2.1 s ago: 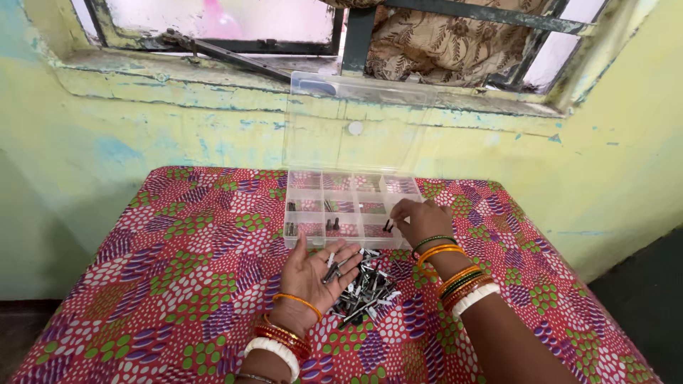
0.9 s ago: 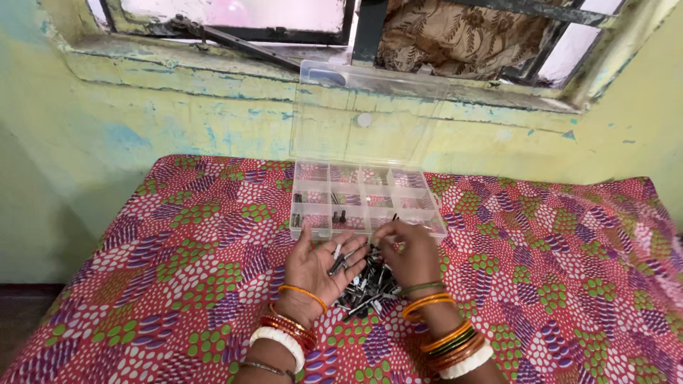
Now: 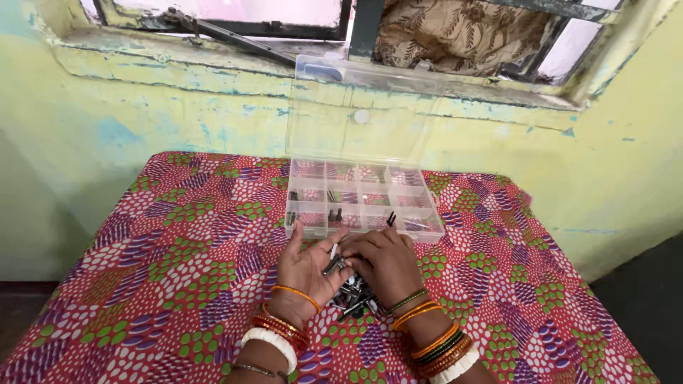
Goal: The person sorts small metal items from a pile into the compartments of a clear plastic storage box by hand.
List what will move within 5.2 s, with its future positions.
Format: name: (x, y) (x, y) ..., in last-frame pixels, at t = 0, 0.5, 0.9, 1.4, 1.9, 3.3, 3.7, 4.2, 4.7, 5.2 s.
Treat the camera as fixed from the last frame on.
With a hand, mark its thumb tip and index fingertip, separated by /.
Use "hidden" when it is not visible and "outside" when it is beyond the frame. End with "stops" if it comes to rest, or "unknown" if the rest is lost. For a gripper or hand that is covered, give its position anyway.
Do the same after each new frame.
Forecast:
dark metal screw: (332, 266) (331, 263) (331, 265) (329, 264) (330, 262) (329, 259) (325, 266) (369, 233) (402, 209) (345, 177)
thin silver nail: hidden (357, 245) (400, 226) (410, 223) (421, 195) hidden hidden hidden hidden hidden
right hand: (350, 261)/(347, 251) (361, 248)/(362, 241) (407, 227)/(403, 220) (414, 225)/(414, 217) (421, 198)/(425, 192) (365, 241)/(359, 229) (334, 272)/(324, 260) (372, 225)/(373, 215) (406, 213)/(411, 199) (347, 175)/(349, 168)

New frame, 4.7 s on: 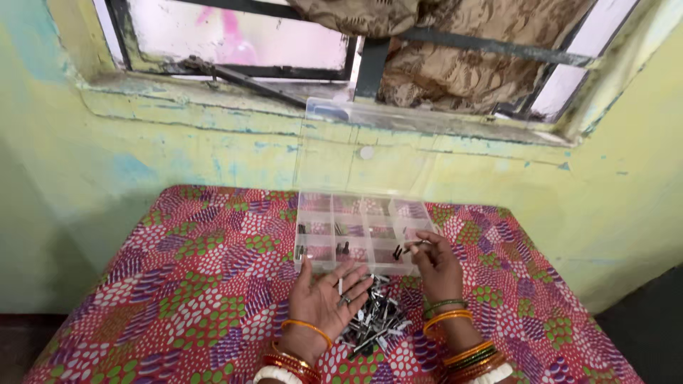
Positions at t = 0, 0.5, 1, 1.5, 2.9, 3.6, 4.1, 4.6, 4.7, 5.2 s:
dark metal screw: (411, 245) (355, 214) hidden hidden (308, 208) (319, 221) (329, 233) stops
right hand: (414, 250)/(419, 235) (356, 211)/(358, 204) (381, 206)/(377, 198) (427, 220)/(427, 213) (312, 213)/(310, 209) (319, 220)/(319, 213) (368, 293)/(365, 283) (354, 293)/(352, 277) (355, 280)/(353, 270) (322, 203)/(323, 199)

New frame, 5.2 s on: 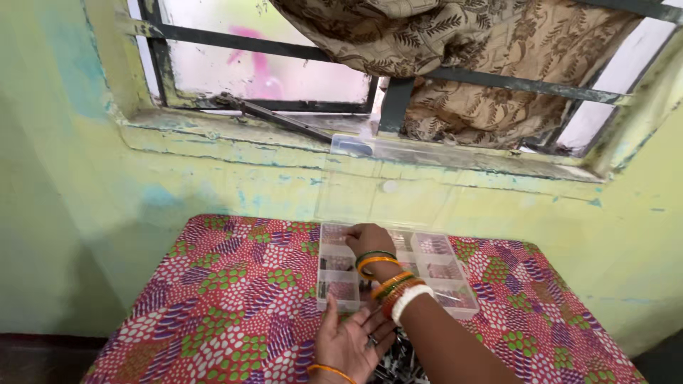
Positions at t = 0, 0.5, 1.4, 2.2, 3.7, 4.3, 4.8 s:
left hand: (327, 295)/(380, 299) (324, 295)/(379, 297) (310, 298)/(368, 293) (315, 294)/(367, 288) (304, 300)/(360, 289) (307, 299)/(360, 289) (310, 299)/(360, 290)
right hand: (346, 238)/(346, 234) (373, 271)/(370, 262) (366, 348)/(362, 334) (380, 236)/(377, 233) (368, 345)/(362, 328) (392, 296)/(390, 292) (403, 238)/(397, 236)

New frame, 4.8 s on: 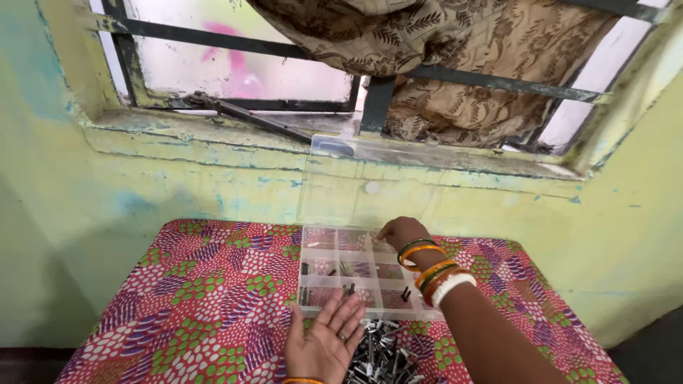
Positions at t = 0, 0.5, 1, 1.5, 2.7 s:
right hand: (387, 239)/(381, 236) (377, 242)/(376, 237) (359, 250)/(349, 253) (362, 239)/(357, 244) (379, 255)/(382, 266)

